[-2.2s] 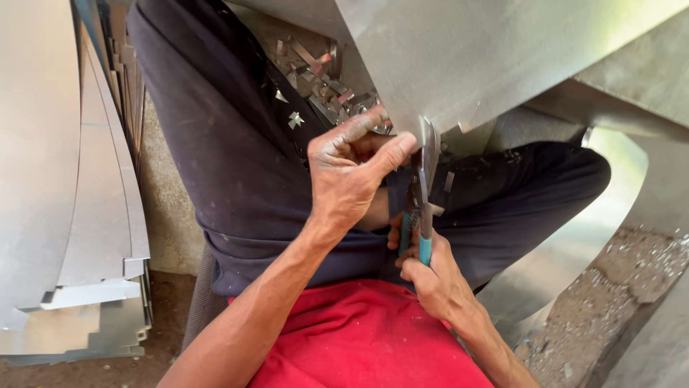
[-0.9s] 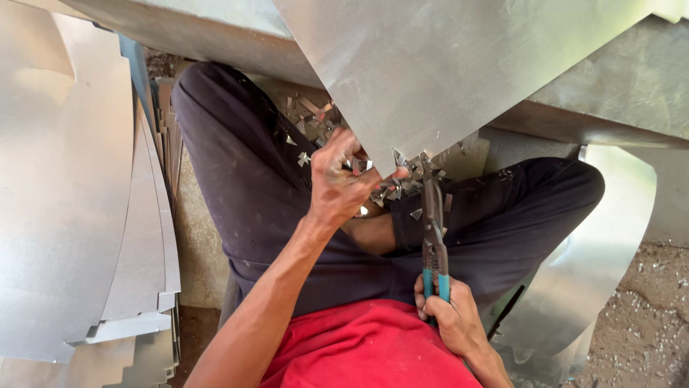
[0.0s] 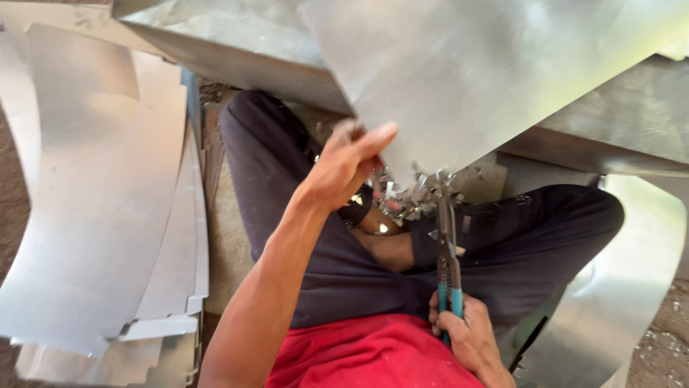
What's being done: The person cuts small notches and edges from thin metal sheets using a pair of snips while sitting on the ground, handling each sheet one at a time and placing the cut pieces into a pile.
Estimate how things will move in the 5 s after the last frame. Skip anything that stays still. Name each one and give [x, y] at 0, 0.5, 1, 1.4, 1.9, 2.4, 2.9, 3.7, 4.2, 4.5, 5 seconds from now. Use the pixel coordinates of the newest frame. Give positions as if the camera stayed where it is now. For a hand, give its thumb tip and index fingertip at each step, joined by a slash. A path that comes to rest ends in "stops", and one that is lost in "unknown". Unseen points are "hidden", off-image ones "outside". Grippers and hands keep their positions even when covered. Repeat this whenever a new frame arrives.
tin snips with teal handles: [448, 250] [463, 264] [465, 269] [463, 270] [448, 275] [409, 233] [426, 266] [422, 239] [394, 206] [392, 196] [438, 244]
thin dented metal sheet: [474, 59] [443, 110] [446, 123] [439, 130] [451, 132] [497, 123] [530, 76] [499, 18] [419, 62] [424, 61] [474, 69]
left hand: [384, 125]/[395, 127] [452, 200]/[461, 209] [466, 205]/[471, 209] [472, 206]/[469, 202] [363, 171]/[361, 162] [379, 186]/[360, 175] [463, 99]/[448, 145] [340, 115]/[336, 119] [313, 171]/[299, 165] [317, 171]/[289, 169] [366, 73]/[341, 116]
right hand: [439, 321]/[428, 309] [437, 323]/[425, 290] [441, 319]/[433, 306] [445, 322]/[435, 309] [449, 346]/[432, 324] [418, 289]/[409, 277] [432, 318]/[429, 315] [443, 286]/[428, 267] [425, 257]/[405, 231] [425, 240]/[414, 225] [460, 293]/[456, 290]

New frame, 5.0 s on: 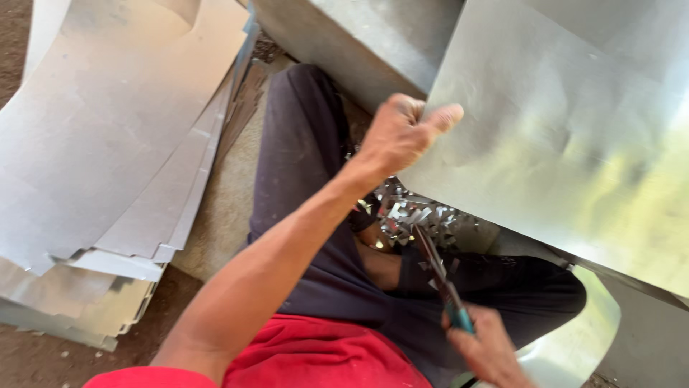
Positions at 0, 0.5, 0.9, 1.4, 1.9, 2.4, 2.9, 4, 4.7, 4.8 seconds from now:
tin snips with teal handles: [444, 280] [450, 308] [444, 266] [441, 259] [443, 257] [472, 306] [474, 290] [434, 256] [436, 267] [435, 279]
thin dented metal sheet: [565, 140] [497, 128] [515, 143] [507, 153] [511, 156] [427, 122] [438, 139] [483, 144] [479, 150] [479, 150]
left hand: [456, 108]/[415, 139] [488, 203]/[484, 212] [407, 191]/[411, 191] [404, 193]/[409, 191] [426, 147]/[412, 166] [490, 233]/[482, 235] [503, 238]/[498, 230] [422, 211]/[417, 164] [427, 219]/[422, 190] [425, 215]/[412, 197]
right hand: [455, 333]/[451, 328] [452, 369]/[440, 363] [448, 330]/[430, 304] [444, 316]/[432, 294] [447, 305]/[445, 303] [444, 350]/[431, 325] [453, 335]/[444, 318] [443, 321]/[421, 272] [446, 319]/[440, 308] [443, 331]/[440, 327]

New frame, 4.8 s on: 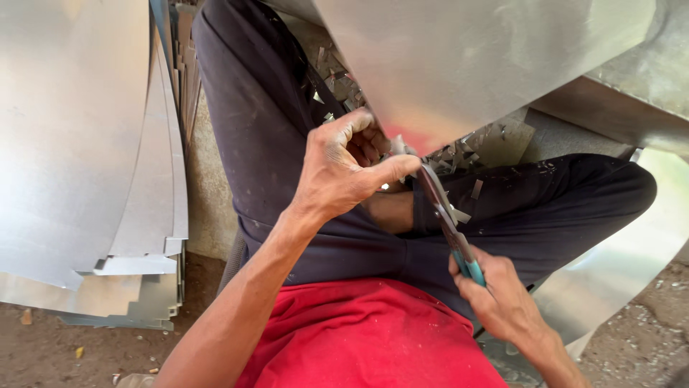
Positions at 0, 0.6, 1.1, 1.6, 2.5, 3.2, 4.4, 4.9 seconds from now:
tin snips with teal handles: [448, 222] [454, 235] [454, 235] [491, 246] [494, 224] [486, 237] [434, 200] [443, 213]
thin dented metal sheet: [474, 54] [458, 28] [433, 12] outside [449, 15] outside [50, 192] [50, 192]
left hand: [413, 158]/[396, 137] [415, 161]/[387, 148] [397, 169]/[396, 166] [433, 126]/[423, 134] [538, 176]/[533, 172] [460, 52]/[440, 95] outside outside
right hand: [460, 278]/[458, 273] [452, 295]/[442, 289] [449, 293]/[437, 287] [456, 290]/[448, 277] [456, 268]/[449, 256] [459, 294]/[448, 274] [425, 268]/[410, 250] [428, 277]/[415, 261]

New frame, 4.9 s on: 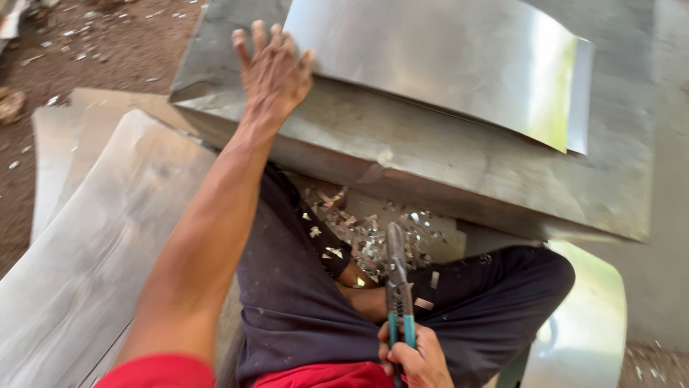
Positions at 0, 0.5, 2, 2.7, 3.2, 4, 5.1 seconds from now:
tin snips with teal handles: [398, 291] [388, 298] [431, 294] [436, 303] [449, 309] [461, 321] [393, 283]
thin curved shiny metal sheet: [431, 59] [439, 83] [455, 104] [455, 104] [455, 104] [455, 104] [393, 130]
left hand: [312, 47]/[286, 38] [314, 155]/[297, 154] [377, 283]/[379, 271] [367, 247]/[362, 242] [350, 277]/[351, 275] [316, 167]/[319, 174] [307, 213]/[308, 213]
right hand: [393, 352]/[381, 339] [393, 361]/[380, 352] [421, 347]/[409, 334] [423, 355]/[411, 342] [427, 362]/[415, 345] [432, 361]/[425, 342] [411, 327]/[403, 312]

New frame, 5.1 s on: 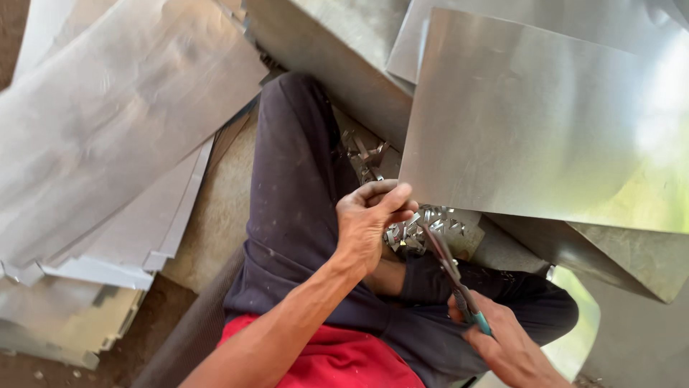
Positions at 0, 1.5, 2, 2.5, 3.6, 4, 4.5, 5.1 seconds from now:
tin snips with teal handles: [455, 280] [467, 314] [461, 270] [456, 269] [487, 292] [487, 283] [466, 283] [464, 261]
thin curved shiny metal sheet: [549, 129] [530, 130] [565, 183] [557, 203] [524, 144] [520, 140] [522, 156] [518, 151]
left hand: [402, 191]/[399, 189] [482, 196]/[474, 219] [476, 197]/[477, 200] [492, 205]/[490, 204] [542, 243]/[533, 238] [544, 238]/[537, 234] [477, 230]/[469, 185] [468, 224]/[455, 166]
right hand: [471, 332]/[459, 312] [460, 365]/[452, 358] [445, 328]/[427, 302] [438, 317]/[430, 300] [464, 330]/[452, 306] [462, 320]/[451, 309] [475, 346]/[448, 306] [479, 312]/[456, 286]

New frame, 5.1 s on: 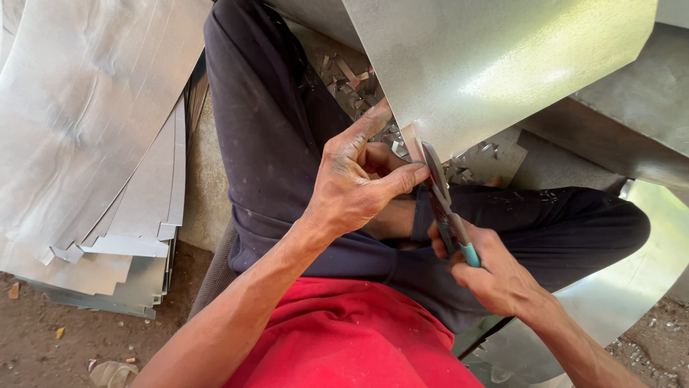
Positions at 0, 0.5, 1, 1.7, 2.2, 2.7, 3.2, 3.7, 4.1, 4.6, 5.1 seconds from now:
tin snips with teal handles: [446, 210] [439, 204] [439, 205] [473, 251] [479, 255] [505, 234] [479, 248] [466, 239] [458, 242] [460, 278] [467, 279]
thin curved shiny metal sheet: [490, 54] [483, 57] [491, 46] [481, 25] [551, 2] [574, 32] [560, 13] [503, 25] [507, 36] [459, 15] [504, 33]
left hand: [420, 173]/[402, 95] [418, 180]/[406, 107] [407, 190]/[414, 123] [422, 178]/[434, 146] [563, 181]/[552, 183] [569, 191]/[560, 183] [569, 175]/[555, 166] [527, 197]/[517, 182] [535, 207]/[525, 189] [454, 164]/[462, 155] [482, 176]/[486, 185]
right hand: [459, 271]/[437, 240] [458, 271]/[435, 241] [455, 266]/[451, 261] [449, 307]/[440, 299] [447, 288]/[439, 249] [463, 271]/[458, 249] [451, 294]/[438, 255] [438, 289]/[429, 257] [431, 293]/[423, 270] [439, 331]/[421, 304] [444, 330]/[428, 303]

